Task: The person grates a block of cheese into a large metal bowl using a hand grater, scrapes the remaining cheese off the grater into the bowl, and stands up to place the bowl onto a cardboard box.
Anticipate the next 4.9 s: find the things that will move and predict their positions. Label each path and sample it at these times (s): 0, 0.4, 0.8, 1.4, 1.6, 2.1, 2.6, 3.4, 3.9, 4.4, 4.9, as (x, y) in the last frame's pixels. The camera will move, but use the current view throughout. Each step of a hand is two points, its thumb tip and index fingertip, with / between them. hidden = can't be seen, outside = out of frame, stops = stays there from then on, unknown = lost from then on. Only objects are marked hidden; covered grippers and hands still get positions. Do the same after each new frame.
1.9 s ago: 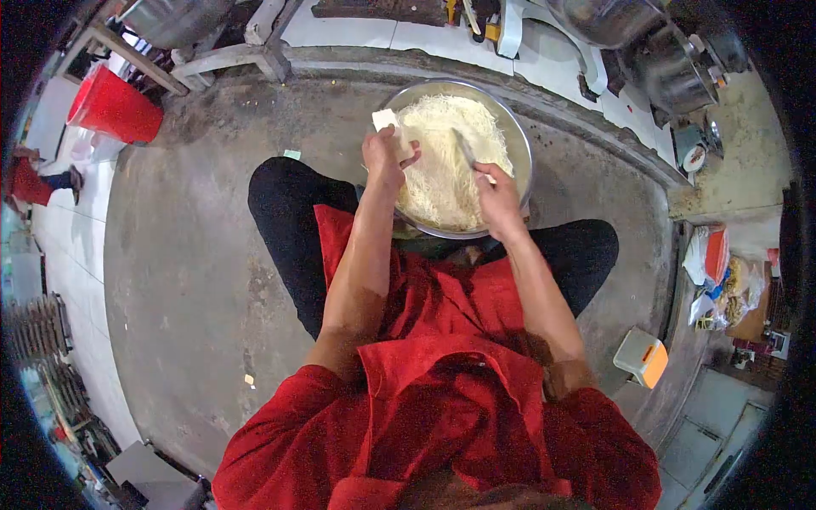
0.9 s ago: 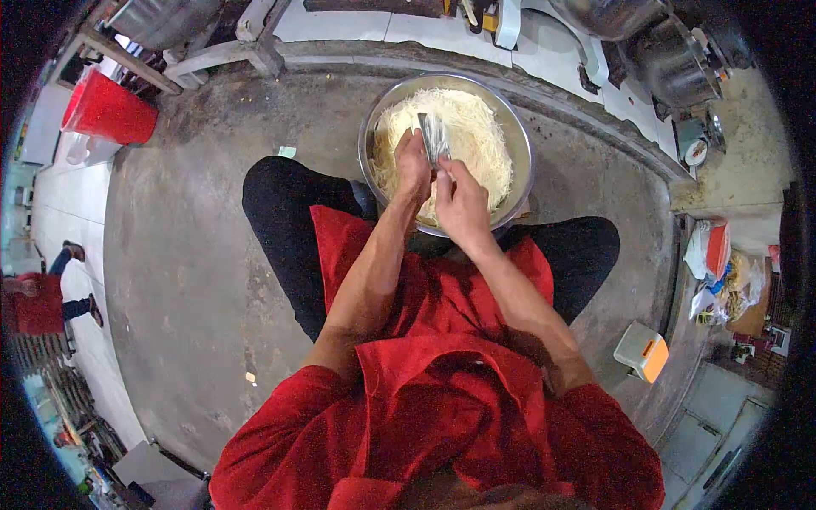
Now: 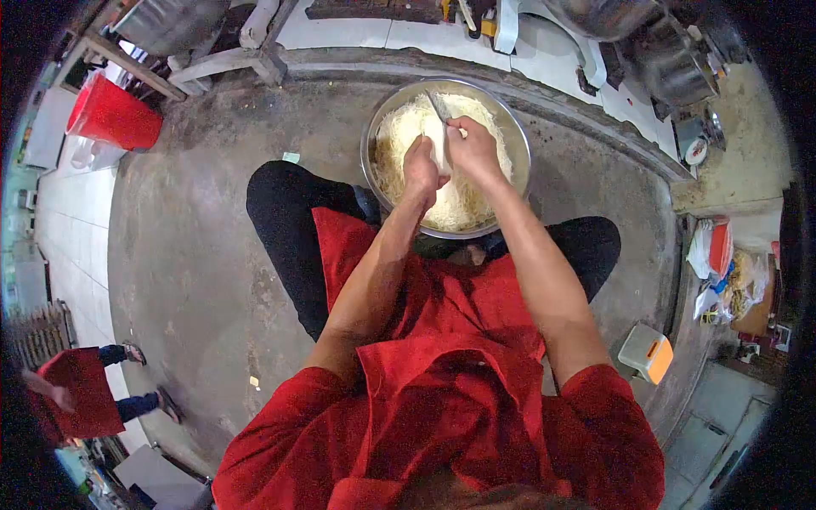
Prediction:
metal hand grater: (440, 110) (429, 157) (461, 149) (434, 127) (437, 145) (465, 152) (455, 110) (464, 132) (435, 138) (459, 127) (436, 136)
pale cheese block: (435, 140) (417, 135) (427, 134) (422, 134) (424, 136) (425, 128) (441, 140) (437, 135) (423, 136) (435, 137) (423, 134)
left hand: (423, 137)/(435, 138) (408, 134)/(415, 132) (417, 131)/(416, 127) (421, 131)/(411, 122) (422, 137)/(427, 131) (428, 127)/(420, 123) (432, 134)/(442, 128) (432, 137)/(430, 124) (421, 137)/(414, 126) (432, 139)/(428, 127) (423, 138)/(419, 126)
right hand: (453, 127)/(452, 124) (441, 192)/(439, 180) (472, 182)/(473, 172) (443, 155)/(439, 148) (447, 180)/(443, 168) (475, 185)/(473, 177) (467, 121)/(465, 120) (478, 159)/(477, 151) (447, 167)/(446, 159) (474, 151)/(472, 148) (447, 166)/(445, 162)

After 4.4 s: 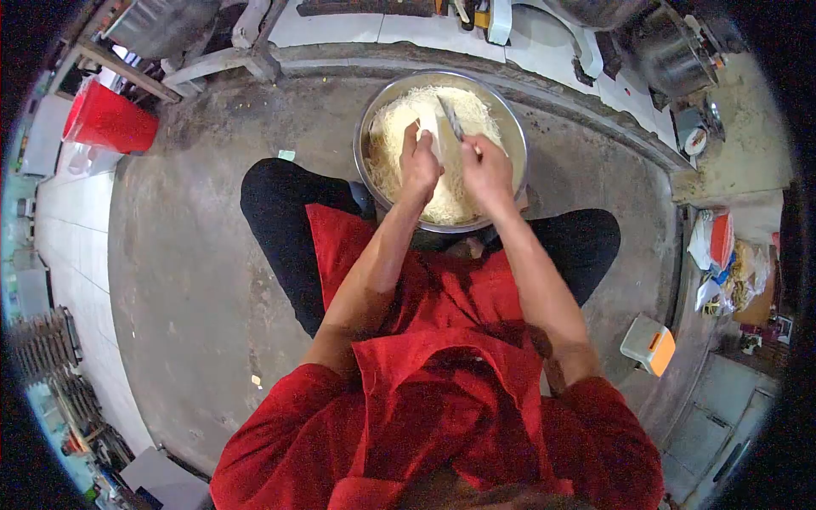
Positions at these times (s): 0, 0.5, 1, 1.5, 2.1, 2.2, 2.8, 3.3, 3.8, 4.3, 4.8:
metal hand grater: (451, 120) (428, 129) (456, 147) (426, 117) (453, 144) (454, 120) (434, 134) (457, 156) (437, 107) (437, 156) (419, 112)
left hand: (424, 132)/(421, 120) (416, 132)/(412, 120) (422, 130)/(419, 120) (417, 136)/(418, 124) (421, 132)/(424, 121) (426, 134)/(429, 124) (422, 138)/(424, 132) (426, 133)/(428, 135) (425, 135)/(432, 135) (413, 130)/(419, 133) (415, 133)/(421, 139)
right hand: (467, 143)/(466, 140) (441, 159)/(438, 155) (469, 178)/(470, 170) (439, 143)/(437, 140) (470, 178)/(469, 169) (471, 148)/(468, 142) (447, 164)/(445, 159) (471, 191)/(470, 183) (447, 125)/(446, 125) (453, 190)/(452, 181) (435, 138)/(434, 136)

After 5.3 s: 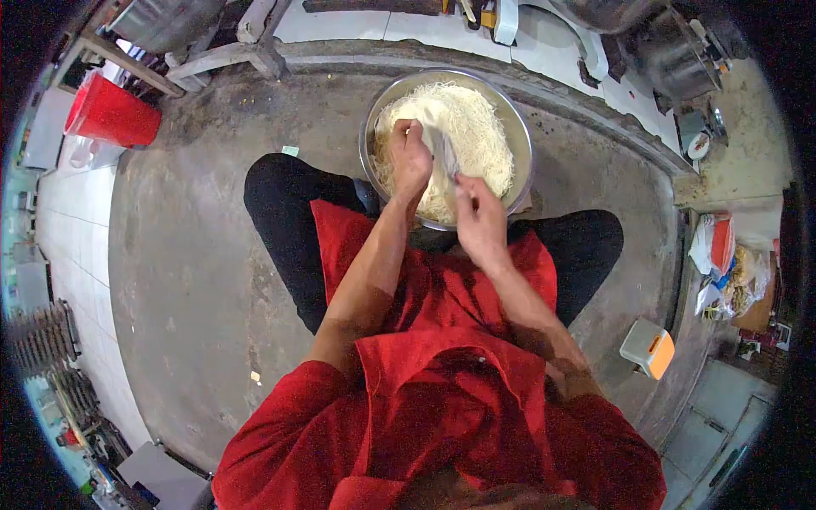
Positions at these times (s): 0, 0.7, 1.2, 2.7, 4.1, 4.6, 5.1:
metal hand grater: (447, 157) (427, 141) (436, 106) (428, 153) (443, 159) (421, 130) (460, 134)
pale cheese block: (425, 131) (417, 135) (433, 137) (417, 138) (434, 141) (419, 140) (403, 136)
left hand: (414, 124)/(418, 130) (413, 131)/(420, 133) (424, 129)/(429, 140) (408, 124)/(414, 131) (424, 128)/(427, 139) (414, 128)/(418, 133) (393, 120)/(392, 126)
right hand: (458, 190)/(459, 178) (440, 176)/(439, 170) (453, 122)/(450, 120) (443, 189)/(442, 178) (452, 194)/(451, 189) (437, 159)/(436, 155) (466, 167)/(463, 167)

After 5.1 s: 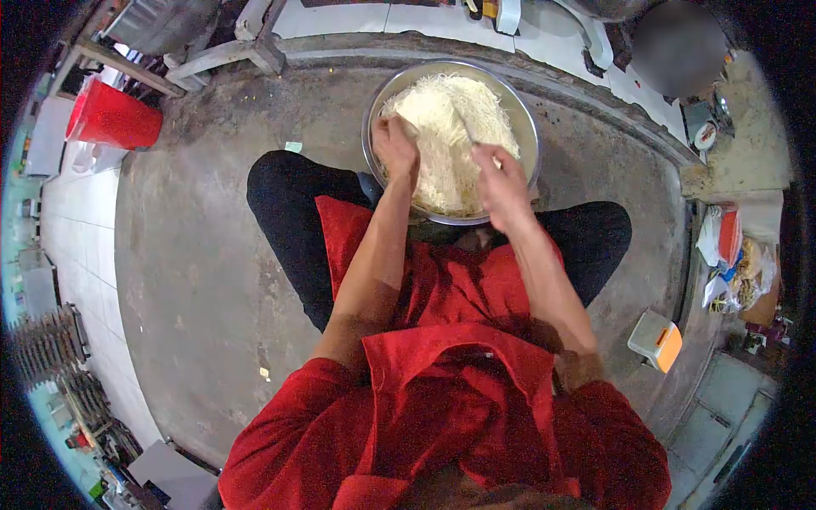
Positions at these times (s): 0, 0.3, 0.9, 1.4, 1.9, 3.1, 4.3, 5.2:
metal hand grater: (464, 126) (446, 123) (499, 130) (469, 120) (462, 130) (457, 128) (469, 137) (466, 132)
pale cheese block: (407, 129) (391, 127) (401, 123) (447, 131) (483, 136) (474, 130) (487, 112) (479, 126)
left hand: (395, 113)/(395, 119) (380, 112)/(379, 120) (390, 114)/(384, 118) (456, 123)/(453, 129) (468, 138)/(463, 143) (460, 153)/(464, 157) (468, 164)/(466, 165) (467, 160)/(464, 163)
right hand: (472, 159)/(468, 159) (453, 153)/(459, 144) (503, 151)/(500, 146) (458, 147)/(476, 140) (493, 135)/(472, 148) (472, 136)/(479, 115) (480, 122)/(484, 98) (475, 134)/(478, 111)

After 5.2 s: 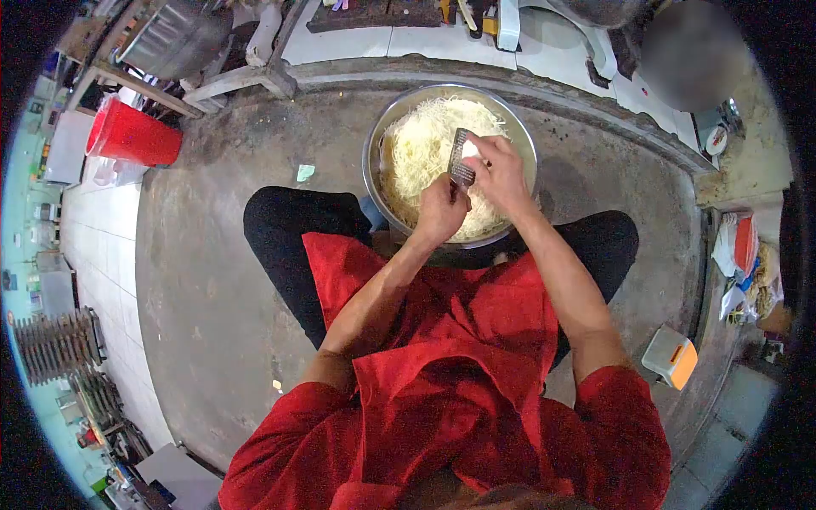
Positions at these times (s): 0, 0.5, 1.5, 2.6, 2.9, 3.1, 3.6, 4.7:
pale cheese block: (472, 150) (465, 159) (476, 143) (460, 174) (484, 145) (495, 138) (490, 143) (476, 149)
right hand: (468, 159)/(470, 135) (461, 170)/(464, 145) (471, 152)/(475, 133) (461, 175)/(461, 161) (479, 148)/(482, 138) (487, 140)/(492, 133) (481, 140)/(484, 133) (472, 155)/(474, 145)

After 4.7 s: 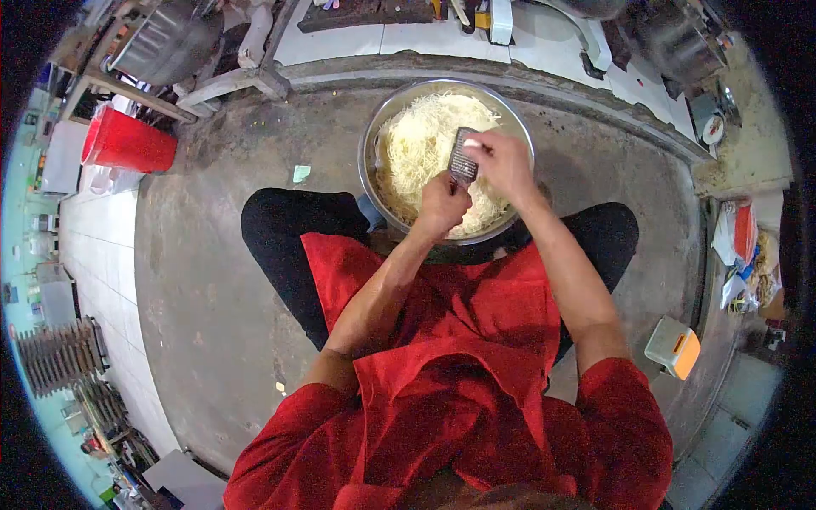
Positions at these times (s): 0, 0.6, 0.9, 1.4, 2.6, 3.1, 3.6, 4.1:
metal hand grater: (464, 154) (460, 151) (469, 154) (466, 152) (473, 158) (471, 158) (479, 164) (462, 145)
pale cheese block: (472, 144) (465, 152) (488, 139) (471, 145) hidden hidden hidden hidden
right hand: (469, 151)/(470, 140) (463, 160)/(467, 148) (475, 139)/(479, 131) (465, 149)/(469, 142) (466, 150)/(486, 131) (472, 159)/(486, 138) (480, 135)/(490, 143) (480, 157)/(497, 116)

